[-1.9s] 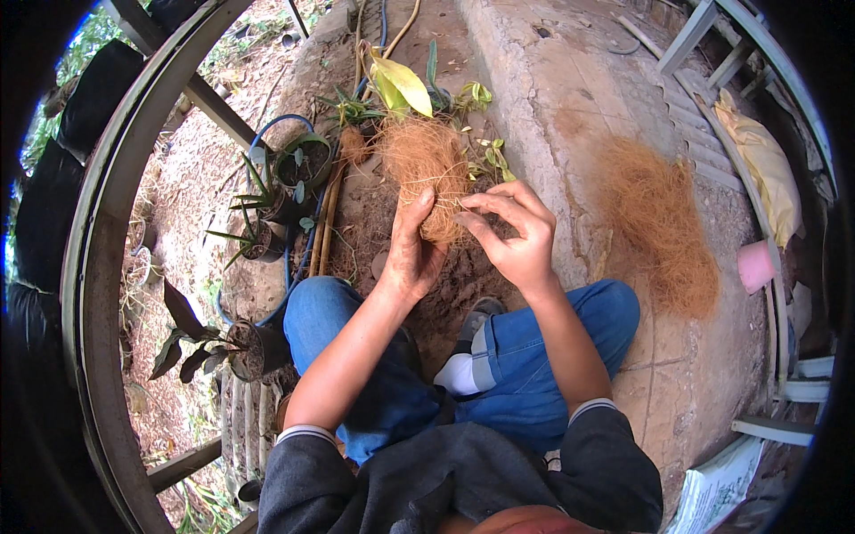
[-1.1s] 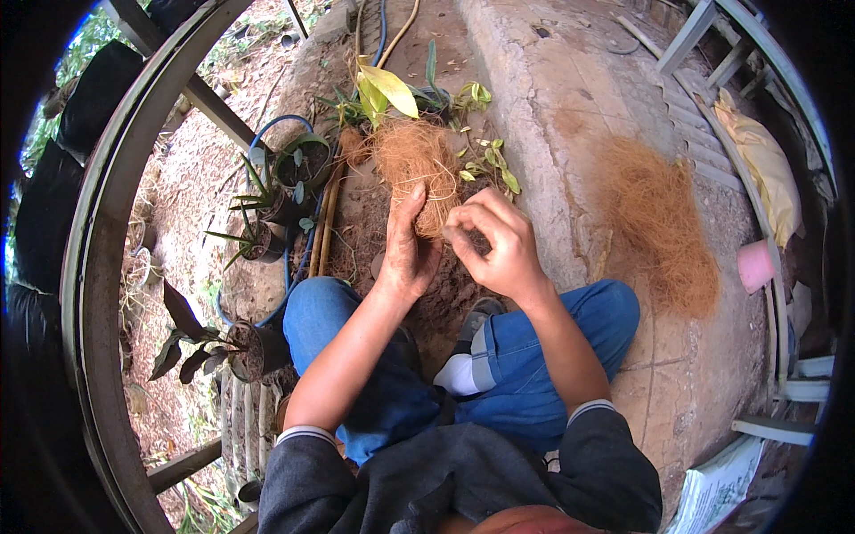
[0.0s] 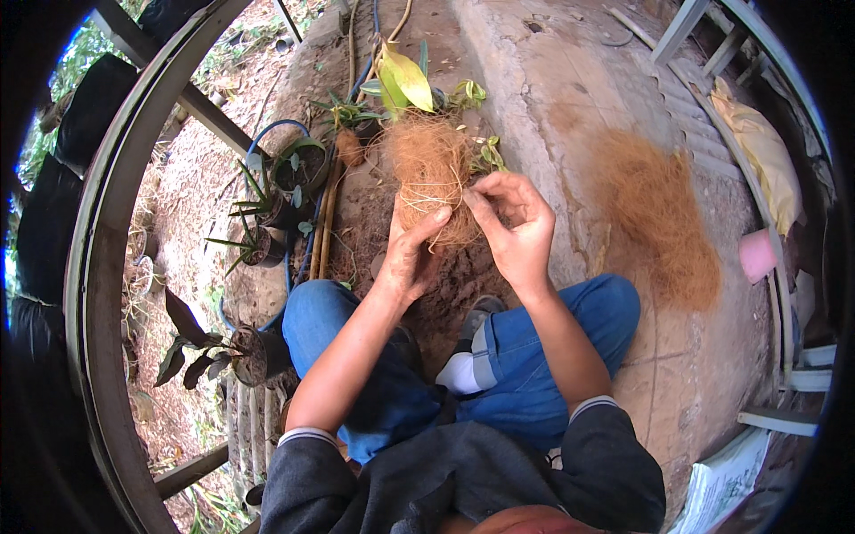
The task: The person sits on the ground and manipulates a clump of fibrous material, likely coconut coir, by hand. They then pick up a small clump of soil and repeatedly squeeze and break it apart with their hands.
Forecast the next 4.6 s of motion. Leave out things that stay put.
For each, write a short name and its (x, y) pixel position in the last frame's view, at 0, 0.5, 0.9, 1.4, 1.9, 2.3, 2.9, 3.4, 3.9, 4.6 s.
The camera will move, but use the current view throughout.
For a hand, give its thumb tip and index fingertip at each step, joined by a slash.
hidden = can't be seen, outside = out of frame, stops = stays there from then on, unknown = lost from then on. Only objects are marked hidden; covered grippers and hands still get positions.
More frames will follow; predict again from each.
left hand: (445, 214)/(429, 178) (437, 215)/(436, 183) (408, 191)/(434, 171) (410, 195)/(442, 183) (409, 188)/(433, 181) (417, 190)/(439, 182) (426, 194)/(440, 187) stops
right hand: (470, 200)/(476, 190) (471, 197)/(474, 190) (473, 202)/(475, 196) (462, 216)/(466, 206) (465, 221)/(464, 208) (469, 211)/(470, 202) (470, 222)/(464, 206) (467, 203)/(463, 196) (471, 213)/(468, 202) (472, 205)/(468, 199)

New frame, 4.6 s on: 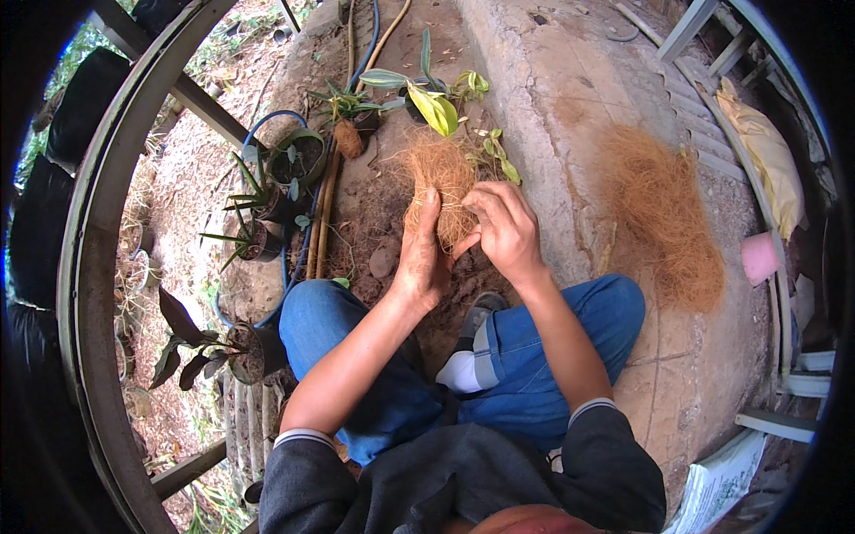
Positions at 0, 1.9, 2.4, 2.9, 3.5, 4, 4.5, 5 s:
coir-wrapped plant with yellow-green leaves: (442, 182) (443, 181) (445, 162) (383, 103) (338, 144) (341, 148) (341, 156) (341, 156)
left hand: (433, 192)/(447, 187) (432, 189)/(448, 188) (463, 196)/(420, 171) (373, 119)/(352, 108) (365, 161)/(342, 168) (366, 162)/(337, 172) (375, 213)/(366, 208) (333, 222)/(330, 216)
right hand: (479, 203)/(475, 196) (475, 208)/(475, 199) (515, 178)/(477, 166) (437, 100)/(406, 94) (429, 163)/(425, 168) (431, 202)/(427, 205) (421, 241)/(418, 228) (440, 270)/(431, 247)

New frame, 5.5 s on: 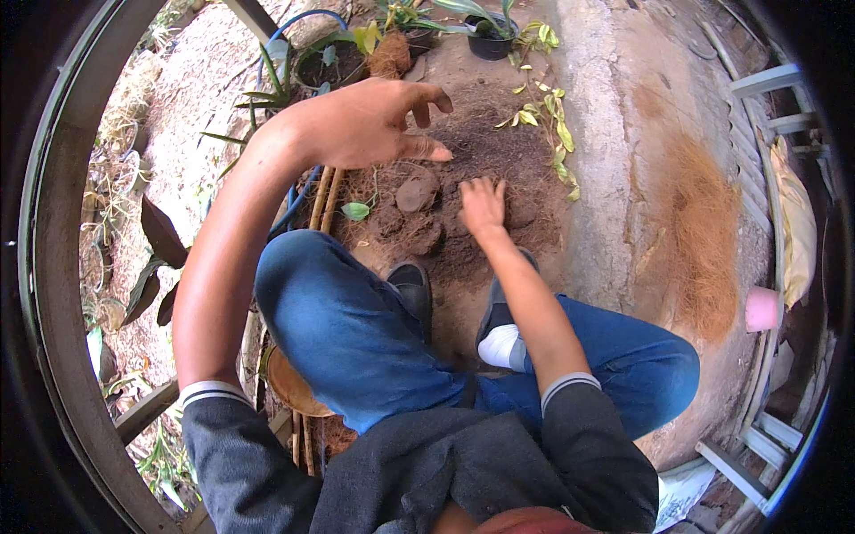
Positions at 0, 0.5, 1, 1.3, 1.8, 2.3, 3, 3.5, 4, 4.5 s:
left hand: (438, 149)/(434, 109) (421, 174)/(424, 152) (454, 232)/(449, 195) (441, 222)/(441, 219) (507, 224)/(494, 185) (520, 247)/(532, 219) (515, 235)/(512, 234) (573, 193)/(565, 166) (518, 196)/(517, 188) (501, 252)/(500, 217)
right hand: (467, 204)/(467, 186) (425, 240)/(417, 235) (459, 216)/(451, 214) (516, 175)/(513, 168) (520, 192)/(518, 190) (581, 151)/(570, 140) (539, 220)/(539, 217) (572, 194)/(570, 184) (568, 195)/(565, 198) (592, 147)/(597, 138)

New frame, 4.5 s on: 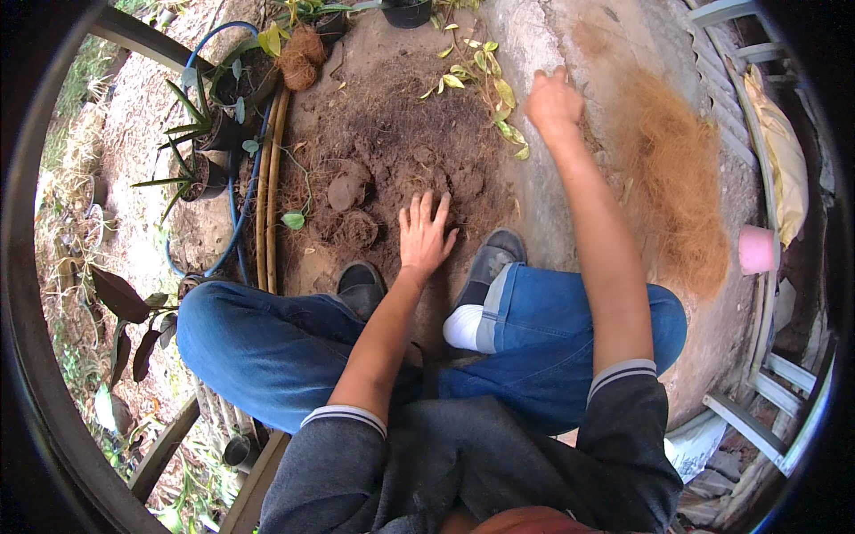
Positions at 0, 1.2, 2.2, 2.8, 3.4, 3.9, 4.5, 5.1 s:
left hand: (453, 231)/(444, 195) (413, 171)/(410, 167) (426, 191)/(404, 156) (417, 189)/(391, 145) (409, 178)/(402, 173) (388, 166)/(383, 167) (402, 174)/(392, 168) (445, 165)/(431, 147)
right hand: (536, 100)/(542, 89) (434, 176)/(437, 164) (428, 157)/(426, 163) (414, 167)/(410, 167) (472, 109)/(468, 106) (439, 159)/(447, 154) (411, 148)/(426, 145) (434, 146)/(435, 152)

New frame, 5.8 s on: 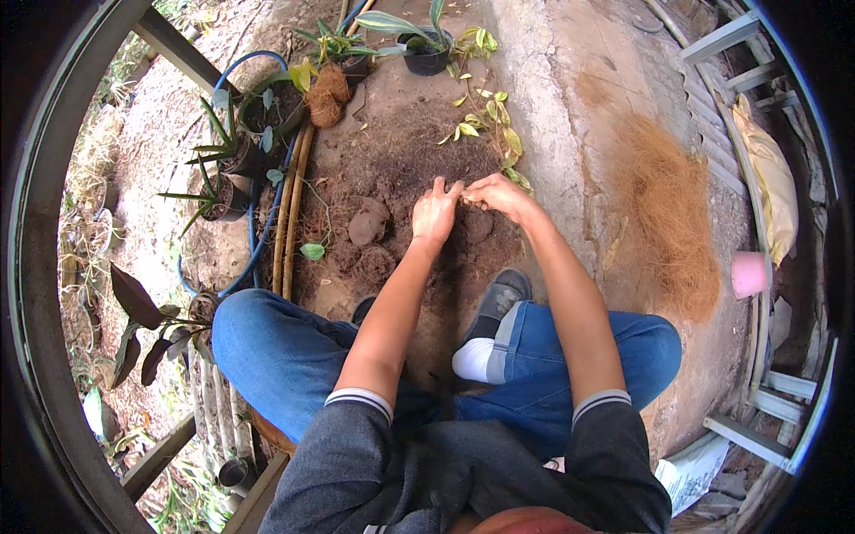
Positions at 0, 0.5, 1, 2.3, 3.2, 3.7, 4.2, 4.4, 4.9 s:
small round soil clump: (375, 263) (375, 263) (375, 263) (375, 263) (374, 260) (402, 246) (400, 244) (400, 243) (408, 250)
left hand: (448, 200)/(457, 187) (435, 200)/(429, 190) (460, 267)/(468, 245) (451, 271)/(448, 259) (394, 261)/(354, 259) (393, 265)/(387, 231) (375, 235)/(385, 235) (375, 232)/(383, 233) (396, 233)/(389, 245)
right hand: (466, 196)/(463, 199) (525, 202)/(535, 198) (485, 247)/(487, 241) (473, 262)/(476, 255) (432, 229)/(442, 225) (405, 260)/(399, 223) (407, 256)/(404, 227) (397, 262)/(399, 229) (403, 269)/(410, 239)

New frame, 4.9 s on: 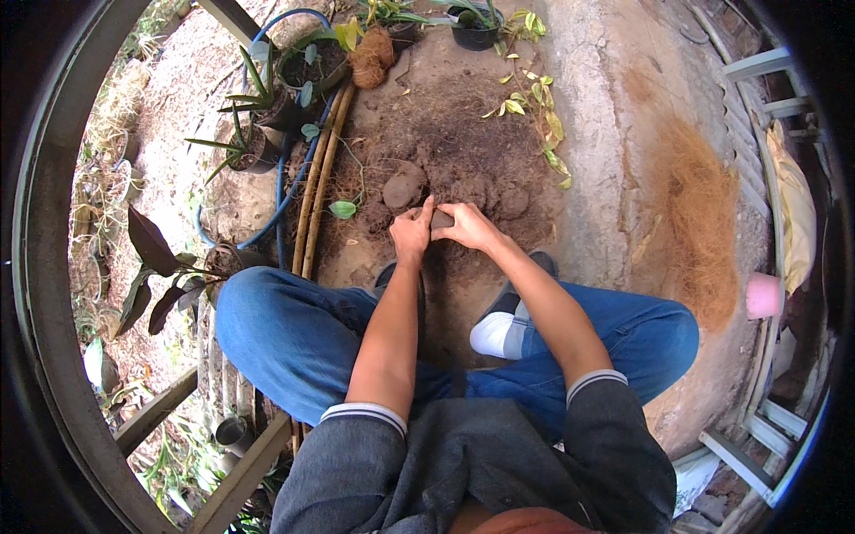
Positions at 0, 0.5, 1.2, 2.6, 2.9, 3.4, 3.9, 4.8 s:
left hand: (430, 200)/(419, 213) (451, 204)/(432, 201) (448, 207)/(431, 195) (495, 231)/(495, 199) (484, 206)/(478, 210) (409, 150)/(420, 169) (408, 155)/(417, 184) (440, 193)/(431, 182)
right hand: (433, 237)/(442, 208) (451, 237)/(463, 221) (479, 177)/(476, 181) (528, 143)/(524, 152) (524, 142)/(512, 160) (464, 174)/(463, 164) (464, 212)/(458, 177) (484, 186)/(484, 170)

